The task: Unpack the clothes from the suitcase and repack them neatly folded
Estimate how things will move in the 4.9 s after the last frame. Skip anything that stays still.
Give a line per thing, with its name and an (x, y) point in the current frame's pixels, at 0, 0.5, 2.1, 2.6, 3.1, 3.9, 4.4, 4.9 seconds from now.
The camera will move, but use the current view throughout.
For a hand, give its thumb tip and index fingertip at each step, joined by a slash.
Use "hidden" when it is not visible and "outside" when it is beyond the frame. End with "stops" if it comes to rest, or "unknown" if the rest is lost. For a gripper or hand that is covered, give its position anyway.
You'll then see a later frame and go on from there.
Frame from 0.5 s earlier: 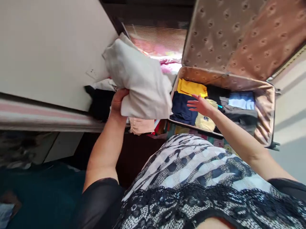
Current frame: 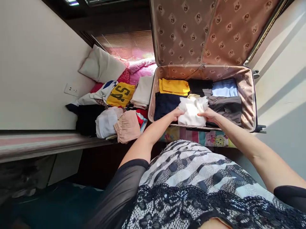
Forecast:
peach folded shorts: (128, 127) (128, 127) (124, 121) (123, 123) (132, 124) (127, 115) (89, 107) hidden
black folded garment: hidden hidden (124, 129) (124, 129) (120, 129) (115, 128) (84, 122) (130, 110)
red folded garment: (140, 118) (140, 118) (140, 118) (140, 120) (132, 130) stops
left hand: (188, 113)/(186, 105) (186, 120)/(181, 106) (124, 128)/(126, 126) (123, 128)/(126, 127) (140, 141)/(138, 127) (120, 121)/(122, 122) (84, 110)/(93, 109) (125, 100)/(130, 96)

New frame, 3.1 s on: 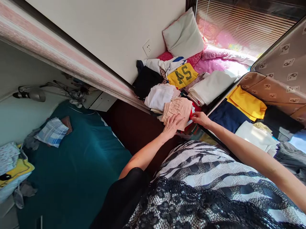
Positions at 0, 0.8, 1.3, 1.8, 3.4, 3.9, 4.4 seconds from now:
peach folded shorts: (177, 111) (181, 101) (168, 78) hidden hidden hidden hidden
black folded garment: (178, 114) (174, 111) (174, 99) (223, 115) outside outside outside
red folded garment: (192, 113) (192, 113) (192, 113) (192, 113) (192, 113) (192, 113) (178, 113)
left hand: (178, 131)/(185, 119) (175, 104)/(174, 105) (170, 82)/(171, 83) (209, 95)/(210, 91) (287, 146)/(300, 143) (288, 147)/(294, 148) (197, 122)/(199, 118)
right hand: (190, 119)/(189, 118) (189, 121)/(189, 119) (192, 107)/(191, 101) (228, 117)/(217, 112) (294, 148)/outside (294, 149)/outside (283, 142)/(280, 138)

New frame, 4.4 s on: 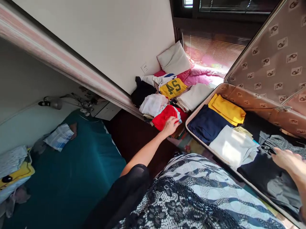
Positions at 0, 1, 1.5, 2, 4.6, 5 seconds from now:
red folded garment: (164, 117) (169, 118) (164, 117) (164, 118) (226, 108) (225, 104)
left hand: (180, 125)/(183, 122) (163, 116)/(166, 116) (172, 131)/(171, 122) (169, 132)/(171, 123) (220, 107)/(223, 106) (218, 112)/(222, 110)
right hand: (261, 145)/(261, 142) (180, 121)/(179, 119) (171, 121)/(173, 120) unknown

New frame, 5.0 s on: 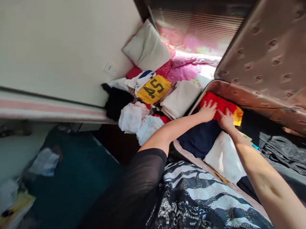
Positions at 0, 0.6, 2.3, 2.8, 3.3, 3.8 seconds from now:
pale blue underwear: (149, 129) (150, 129) (149, 134) (146, 135) (149, 133) (149, 135)
white patterned underwear with blue trim: hidden (162, 139) (164, 141) (161, 138) (149, 137) hidden
left hand: (210, 115)/(215, 111) (156, 138)/(158, 132) (157, 141)/(161, 132) (167, 141)/(161, 130) (142, 127)/(146, 127) (162, 158)/(167, 146)

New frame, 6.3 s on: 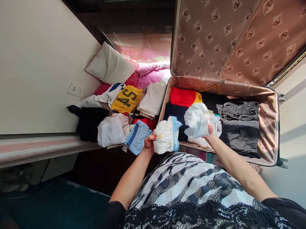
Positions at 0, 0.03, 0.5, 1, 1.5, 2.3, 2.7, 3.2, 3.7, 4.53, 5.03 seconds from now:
pale blue underwear: (197, 120) (197, 119) (199, 106) (182, 95) (179, 99) (184, 96) stops
white patterned underwear with blue trim: (166, 135) (164, 136) (165, 136) (163, 137) (163, 140) (172, 127) (186, 125) (193, 135) (201, 139) (208, 140) (197, 137)
left hand: (158, 137)/(166, 127) (155, 137)/(163, 127) (159, 137)/(166, 129) (156, 138)/(162, 131) (156, 142)/(162, 136) (168, 136)/(172, 130) (186, 141)/(188, 118) (192, 140)/(185, 131) (197, 156)/(197, 129) (212, 158)/(207, 139) (185, 133)/(191, 132)
right hand: (199, 120)/(197, 118) (201, 117)/(198, 117) (205, 102)/(200, 102) (176, 102)/(177, 103) (183, 91)/(178, 88) (179, 122)/(174, 122) (185, 136)/(189, 135) (203, 134)/(204, 131) (211, 141)/(203, 136) (211, 133)/(203, 127) (207, 141)/(209, 137)

